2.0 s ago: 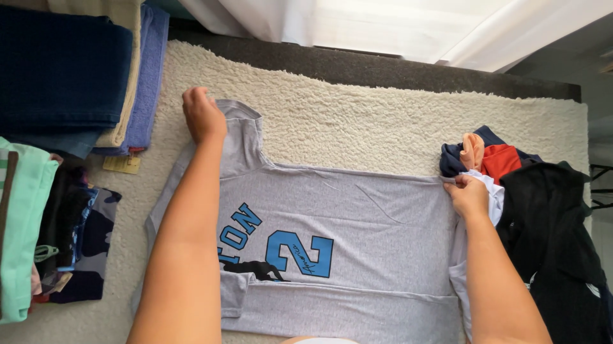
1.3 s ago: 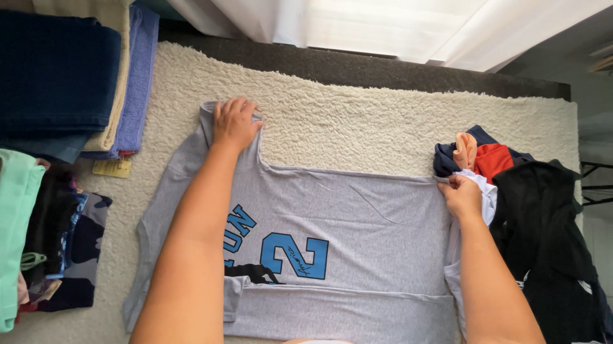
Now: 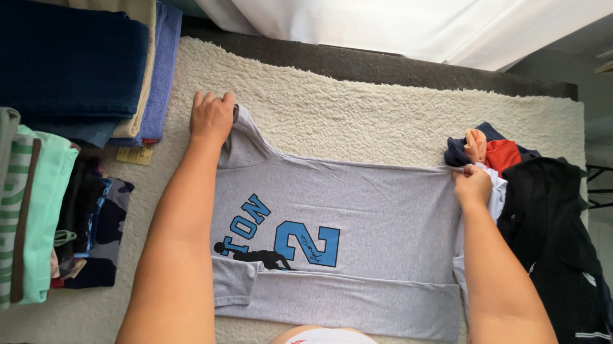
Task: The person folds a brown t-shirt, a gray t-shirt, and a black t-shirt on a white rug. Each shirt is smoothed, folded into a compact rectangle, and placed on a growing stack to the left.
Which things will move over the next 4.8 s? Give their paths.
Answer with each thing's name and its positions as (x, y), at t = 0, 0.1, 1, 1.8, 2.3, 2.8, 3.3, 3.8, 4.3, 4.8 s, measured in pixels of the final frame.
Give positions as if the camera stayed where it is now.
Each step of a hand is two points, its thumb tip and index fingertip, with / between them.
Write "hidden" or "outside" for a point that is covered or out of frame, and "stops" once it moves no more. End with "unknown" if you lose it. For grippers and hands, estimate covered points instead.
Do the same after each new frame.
gray t-shirt with blue number print: (311, 239) (311, 242) (318, 294) (315, 289) (309, 285) (310, 282) (313, 284) (314, 280) stops
left hand: (226, 104)/(226, 106) (225, 103)/(226, 105) (168, 310)/(173, 304) (175, 223)/(157, 218) (180, 210)/(175, 218) (183, 215)/(180, 219) (174, 214)/(179, 223) (178, 206)/(178, 207) (179, 210)/(178, 212) (177, 204)/(172, 207)
right hand: (453, 173)/(459, 169) (456, 174)/(459, 170) (462, 309)/(458, 304) (416, 273)/(425, 257) (430, 263)/(451, 252) (454, 264)/(459, 260) (456, 255)/(458, 256) (455, 245)/(458, 245) (453, 245)/(459, 245) (458, 239)/(461, 241)

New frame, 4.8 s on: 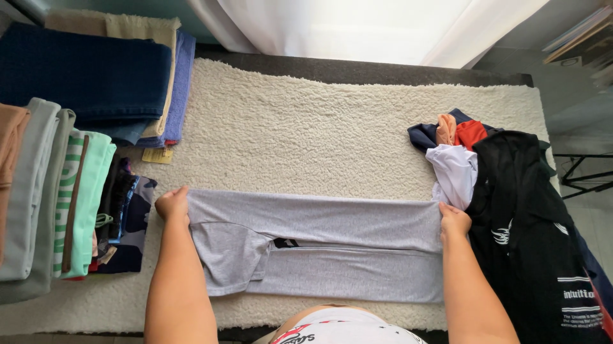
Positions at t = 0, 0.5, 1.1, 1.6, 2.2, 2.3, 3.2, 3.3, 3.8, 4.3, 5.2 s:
gray t-shirt with blue number print: (310, 246) (309, 242) (312, 239) (311, 238) (320, 240) (315, 244) (305, 252) (300, 254) (298, 252) (301, 247) (301, 253)
left hand: (188, 184)/(183, 188) (200, 188)/(189, 178) (244, 206)/(225, 184) (244, 204)/(223, 183) (191, 265)/(187, 256) (179, 275)/(176, 268) (202, 286)/(205, 280) (202, 286)/(204, 280) (192, 274)/(195, 269) (199, 281)/(199, 271) (198, 276)/(205, 270)
right hand: (441, 200)/(445, 202) (422, 211)/(443, 195) (347, 220)/(357, 192) (397, 210)/(420, 190) (379, 249)/(396, 223) (366, 254)/(382, 228) (236, 291)/(239, 268) (229, 286)/(234, 263) (262, 260)/(261, 239) (261, 260)/(262, 247) (255, 268)/(249, 264)

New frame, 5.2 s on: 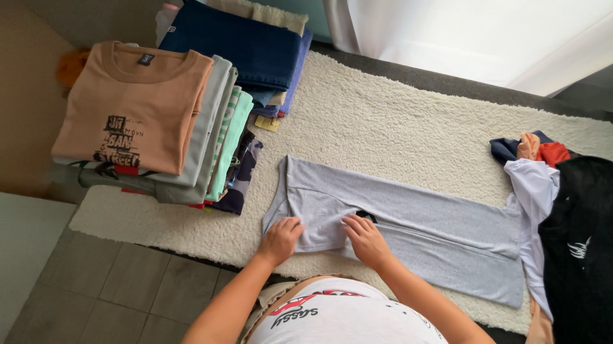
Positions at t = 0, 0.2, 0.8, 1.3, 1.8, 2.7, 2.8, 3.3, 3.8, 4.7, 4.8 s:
left hand: (297, 232)/(302, 229) (304, 230)/(310, 226) (305, 197)/(305, 202) (302, 187)/(298, 184) (300, 186)/(298, 187) (305, 178)/(301, 181) (303, 176)/(300, 179) (306, 177)/(310, 175) (302, 181)/(310, 171) stops
right hand: (350, 234)/(345, 230) (345, 233)/(337, 227) (349, 209)/(349, 213) (350, 194)/(357, 192) (349, 203)/(354, 205) (348, 193)/(353, 197) (354, 192)/(356, 197) (352, 194)/(359, 192) (354, 197)/(348, 186) (349, 202)/(349, 181) (349, 203)/(349, 181)

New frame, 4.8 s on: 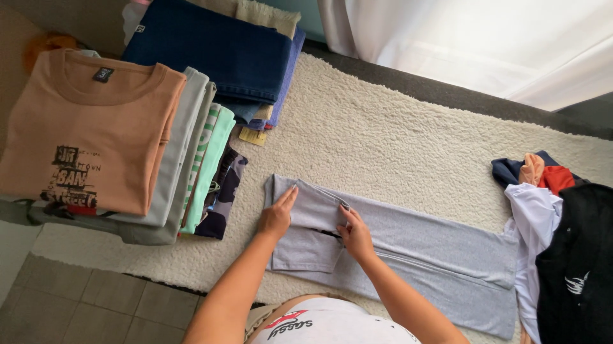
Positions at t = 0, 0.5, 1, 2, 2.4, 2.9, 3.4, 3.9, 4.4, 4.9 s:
gray t-shirt with blue number print: (387, 254) (386, 256) (386, 256) (388, 254) (384, 252) (374, 243) (367, 242) (367, 244) (360, 246) (354, 243)
left hand: (286, 208)/(298, 189) (281, 206)/(296, 191) (301, 197)/(307, 187) (349, 251)/(348, 216) (347, 275)/(350, 241) (326, 293)/(315, 277) (304, 291)/(279, 281) stops
right hand: (339, 229)/(340, 206) (338, 232)/(338, 210) (339, 233)/(339, 209) (419, 293)/(428, 279) (487, 311)/(500, 305) (500, 292)/(513, 292) (497, 270)/(494, 273) (501, 266)/(496, 267) (455, 254)/(455, 245) (424, 252)/(425, 240)

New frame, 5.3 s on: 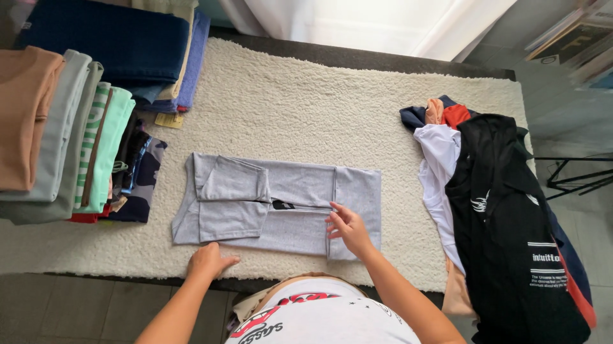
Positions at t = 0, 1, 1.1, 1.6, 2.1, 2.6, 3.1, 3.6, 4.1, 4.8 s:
right hand: (333, 214)/(334, 202) (331, 206)/(345, 179) (329, 200)/(343, 173) (342, 189)/(361, 167) (323, 218)/(338, 192) (337, 241)/(346, 214) (338, 259)/(335, 231) (329, 258)/(333, 232) (326, 257)/(337, 228) (329, 232)/(343, 212)

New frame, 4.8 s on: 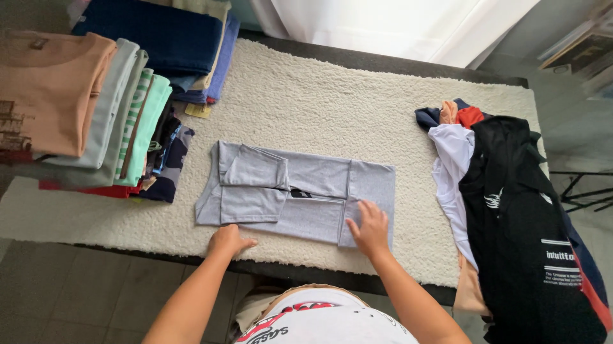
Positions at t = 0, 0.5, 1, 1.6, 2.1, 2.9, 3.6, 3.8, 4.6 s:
gray t-shirt with blue number print: (299, 194) (302, 195) (277, 193) (254, 184) (255, 190) (252, 190) (245, 187) (248, 187) (250, 187)
left hand: (256, 243)/(235, 238) (254, 243)/(239, 243) (323, 209)/(325, 188) (280, 175)/(285, 167) (218, 180)/(215, 175) (207, 222)/(195, 203) (266, 207)/(272, 189) (284, 208)/(293, 187) (310, 162)/(301, 156)
right hand: (344, 220)/(358, 202) (379, 207)/(387, 208) (341, 191)/(344, 189) (274, 218)/(279, 194) (313, 235)/(313, 230) (286, 236)/(294, 241) (258, 247)/(259, 216) (260, 248)/(261, 218) (265, 236)/(263, 214)

